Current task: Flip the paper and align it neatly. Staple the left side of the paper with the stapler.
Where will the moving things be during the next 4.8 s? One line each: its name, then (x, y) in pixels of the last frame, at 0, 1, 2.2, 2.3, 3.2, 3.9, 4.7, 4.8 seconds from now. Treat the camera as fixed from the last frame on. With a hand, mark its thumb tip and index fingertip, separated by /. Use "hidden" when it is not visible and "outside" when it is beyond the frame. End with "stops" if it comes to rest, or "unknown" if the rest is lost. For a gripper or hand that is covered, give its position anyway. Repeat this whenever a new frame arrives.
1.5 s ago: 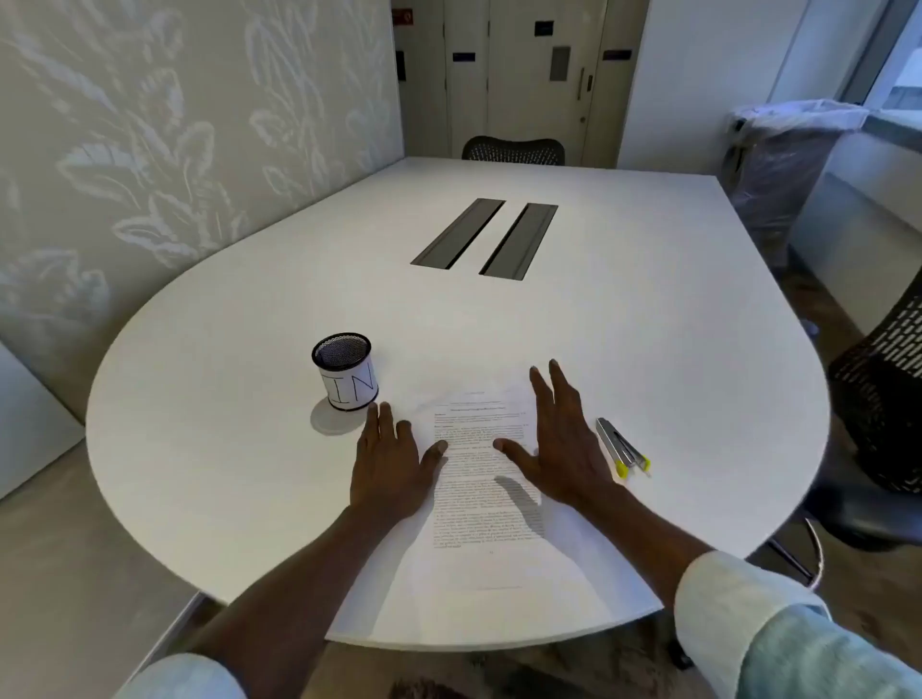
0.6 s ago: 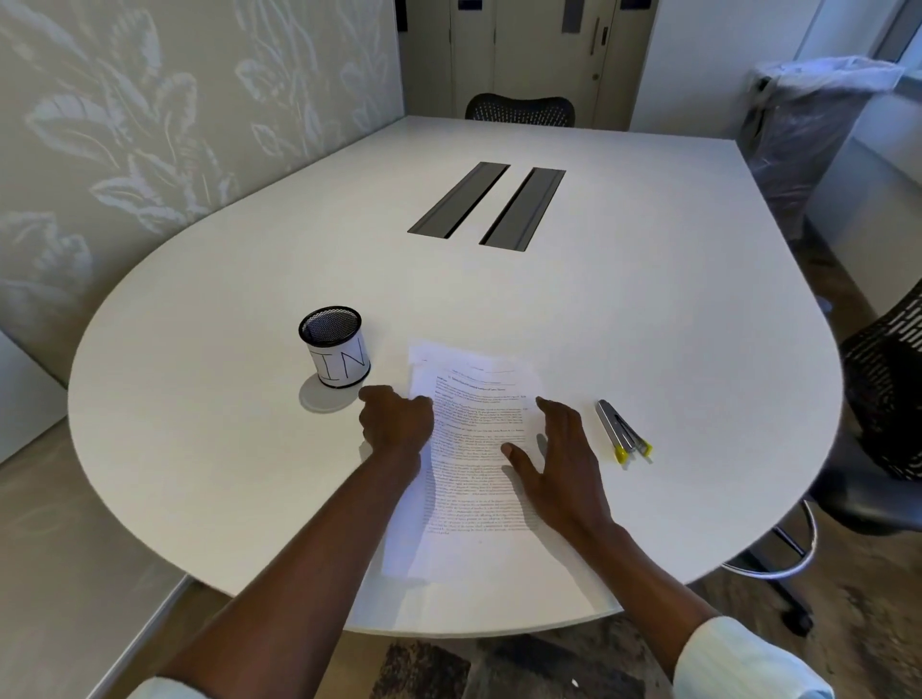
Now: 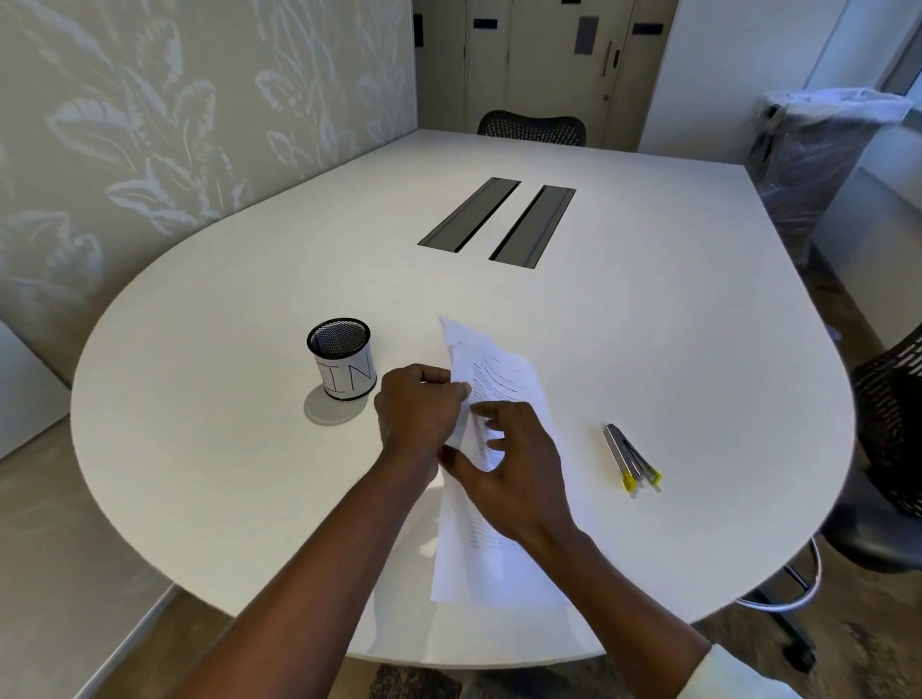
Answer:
stack of printed white paper: (501, 464) (483, 458) (493, 510) (484, 519) stops
silver and yellow stapler: (631, 458) (631, 458) (631, 458) (617, 452) (503, 397) (490, 391) stops
left hand: (469, 386)/(457, 383) (412, 410)/(400, 420) (505, 438)/(468, 400) (512, 439)/(477, 392) (485, 421)/(475, 392) (483, 420)/(471, 389) (483, 421)/(464, 385) (483, 421)/(460, 385)
right hand: (440, 451)/(475, 410) (541, 425)/(542, 408) (570, 451)/(569, 432) (595, 451)/(600, 420) (517, 384)/(507, 392) (497, 400)/(497, 393) stops

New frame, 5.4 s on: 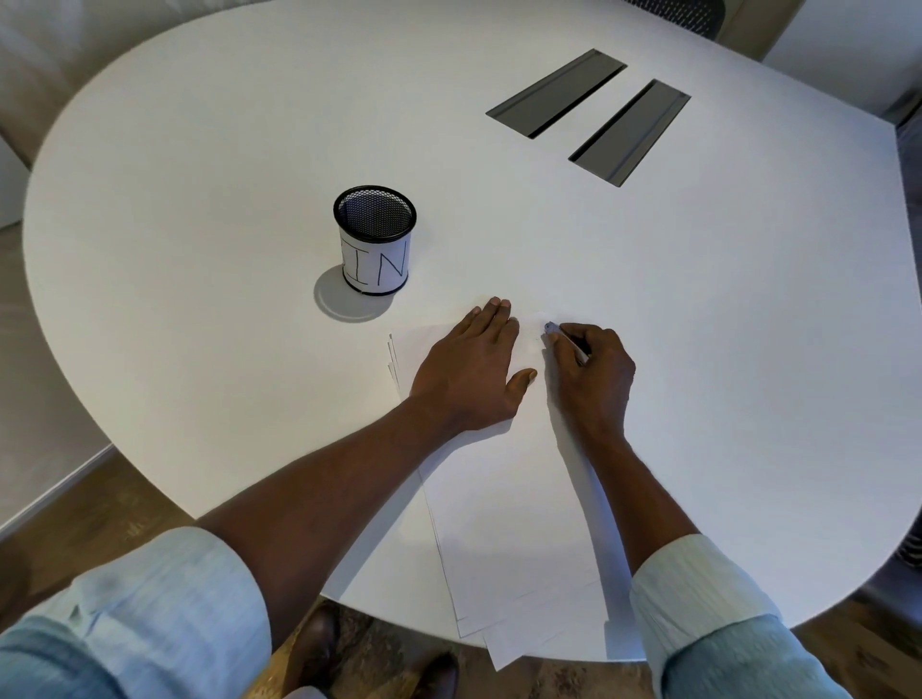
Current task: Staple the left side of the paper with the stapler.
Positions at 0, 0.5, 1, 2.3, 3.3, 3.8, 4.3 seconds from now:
silver and yellow stapler: (568, 342) (560, 344) (582, 336) (569, 343) (564, 344) (595, 337) (631, 350)
left hand: (527, 363)/(509, 310) (527, 364)/(509, 312) (528, 363)/(509, 309) (533, 368)/(520, 309) (545, 380)/(530, 312) stops
right hand: (561, 334)/(560, 333) (548, 339)/(549, 335) (573, 325)/(569, 330) (554, 340)/(558, 332) (549, 344)/(547, 332) (579, 329)/(587, 319) (605, 341)/(622, 332)

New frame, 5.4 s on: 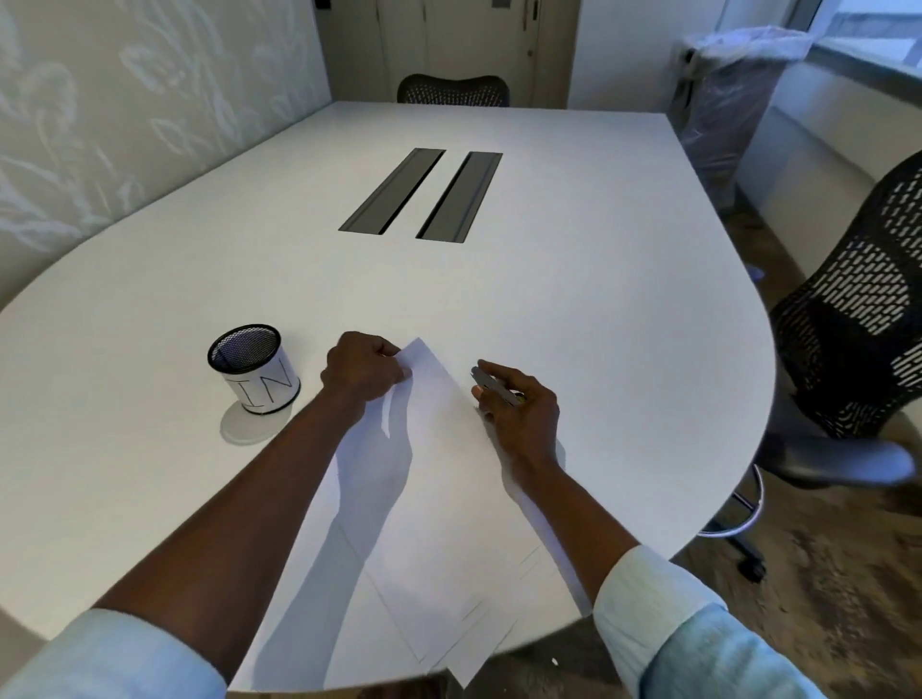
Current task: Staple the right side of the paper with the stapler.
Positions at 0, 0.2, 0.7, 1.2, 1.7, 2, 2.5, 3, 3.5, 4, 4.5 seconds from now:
stack of printed white paper: (439, 497) (446, 483) (456, 384) (390, 331) (466, 452) (467, 445) (474, 440) (470, 440) stops
silver and yellow stapler: (497, 386) (504, 360) (491, 266) (468, 306) (452, 477) (447, 481) (438, 494) (439, 499) (438, 502) stops
left hand: (409, 375)/(402, 366) (402, 354)/(395, 348) (391, 261)/(381, 254) (296, 314)/(377, 356) (372, 490)/(369, 487) (376, 498)/(371, 491) (395, 510)/(381, 494) (396, 509)/(380, 499) (395, 512)/(380, 503) stops
right hand: (477, 391)/(481, 367) (495, 376)/(481, 359) (466, 285)/(477, 274) (461, 322)/(464, 311) (434, 505)/(441, 484) (436, 503)/(430, 487) (417, 509)/(417, 487) (417, 513)/(416, 491) (419, 516)/(415, 496) (412, 521)/(412, 498) (406, 522)/(405, 497)

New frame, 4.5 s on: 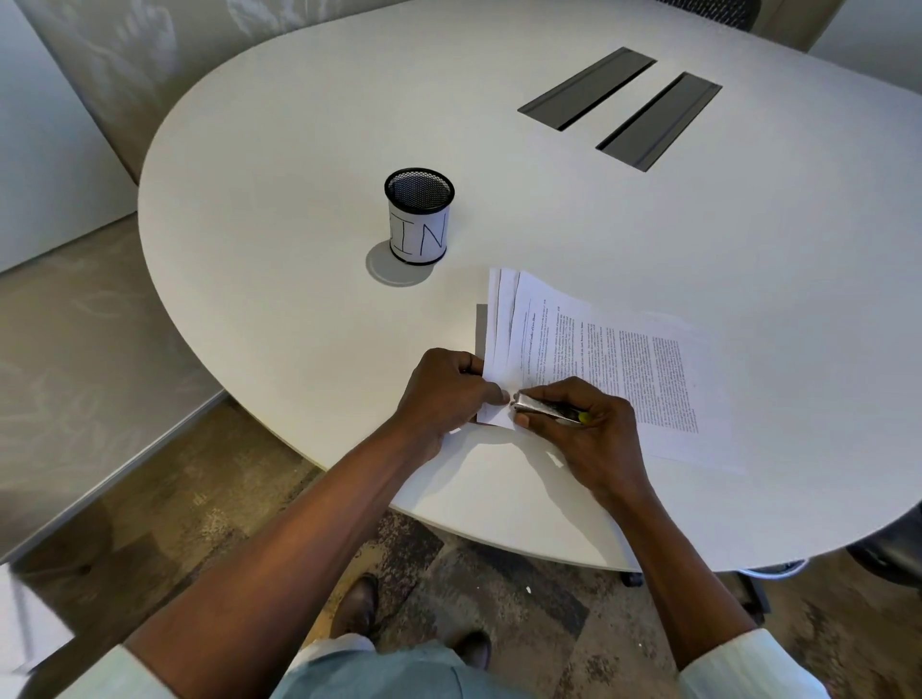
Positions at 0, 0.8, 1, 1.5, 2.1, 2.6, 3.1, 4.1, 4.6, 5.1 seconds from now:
stack of printed white paper: (605, 368) (608, 369) (607, 370) (603, 377) (590, 383) (594, 383) (590, 379) stops
silver and yellow stapler: (550, 409) (570, 400) (565, 399) (509, 319) (462, 301) (475, 305) (490, 309) (489, 314) (483, 321) (506, 303)
left hand: (507, 405)/(499, 390) (506, 405)/(497, 388) (519, 400)/(499, 382) (526, 406)/(498, 388) (528, 404)/(501, 390) (528, 398)/(499, 388) (523, 402)/(471, 342) (521, 400)/(467, 346) (521, 400)/(456, 340) (524, 401)/(488, 372)
right hand: (519, 414)/(526, 392) (538, 406)/(549, 375) (535, 406)/(546, 375) (492, 335)/(491, 309) (459, 311)/(435, 276) (456, 321)/(467, 316) (473, 326)/(482, 315) (467, 333)/(479, 320) (459, 336)/(471, 327) (492, 309)/(495, 299)

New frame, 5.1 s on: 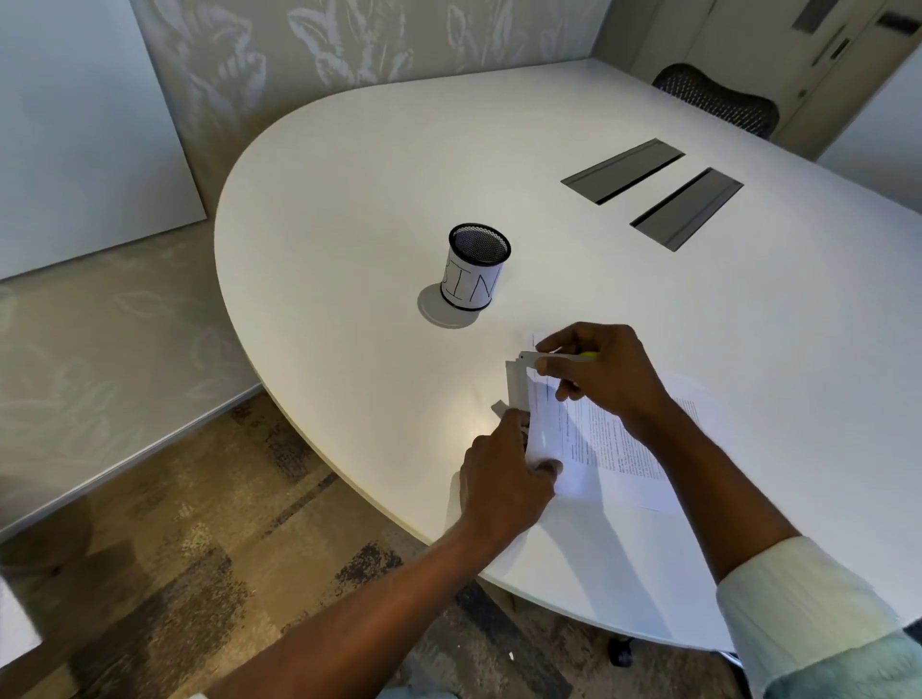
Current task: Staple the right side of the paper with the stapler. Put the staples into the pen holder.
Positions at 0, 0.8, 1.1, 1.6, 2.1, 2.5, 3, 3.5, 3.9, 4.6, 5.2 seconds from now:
stack of printed white paper: (622, 435) (645, 461) (635, 486) (605, 470) (609, 510) (617, 514) (621, 513) (597, 478) stops
silver and yellow stapler: (558, 357) (753, 479) (764, 504) (720, 508) (755, 485) (742, 482) (751, 493) stops
left hand: (562, 452)/(527, 420) (544, 471)/(526, 444) (518, 442)/(520, 424) (526, 376)/(521, 383) (525, 396)/(512, 402) (525, 395)/(505, 395) (528, 399)/(510, 404) (524, 396)/(507, 405) (525, 389)/(509, 397) (528, 394)/(515, 402) (524, 398)/(509, 403)
right hand: (541, 361)/(544, 352) (744, 471)/(762, 475) (755, 497)/(778, 496) (714, 500)/(732, 506) (754, 479)/(766, 478) (736, 472)/(752, 476) (598, 359)/(601, 354) (469, 320)/(477, 314) (471, 317)/(476, 319) (500, 231)/(499, 234) (491, 239)/(501, 234)

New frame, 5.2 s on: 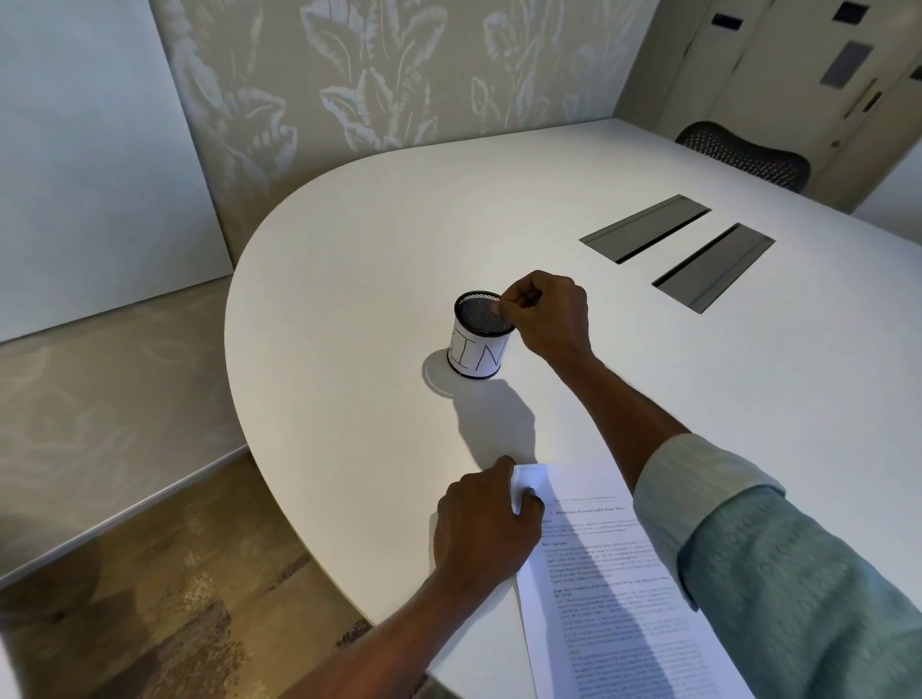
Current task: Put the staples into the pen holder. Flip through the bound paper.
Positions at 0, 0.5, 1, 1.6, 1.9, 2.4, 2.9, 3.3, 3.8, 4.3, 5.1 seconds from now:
stack of printed white paper: (612, 594) (612, 594) (624, 617) (674, 544) (754, 451) (724, 476) (710, 445) (703, 445) (695, 435) (696, 437) (645, 530)
left hand: (526, 488)/(509, 495) (529, 482)/(513, 486) (515, 476)/(509, 484) (600, 386)/(591, 385) (642, 368)/(654, 345) (623, 396)/(631, 372) (617, 404)/(615, 370) (609, 416)/(597, 379) (598, 427)/(586, 395) (600, 435)/(593, 404) (579, 423)/(549, 445)
right hand: (497, 310)/(507, 307) (565, 351)/(564, 349) (681, 496)/(716, 466) (753, 496)/(768, 491) (825, 465)/(848, 461) (762, 478)/(779, 472) (711, 483)/(736, 457) (708, 478)/(735, 457) (701, 480)/(722, 461) (699, 485)/(713, 467) (667, 565)/(676, 549)

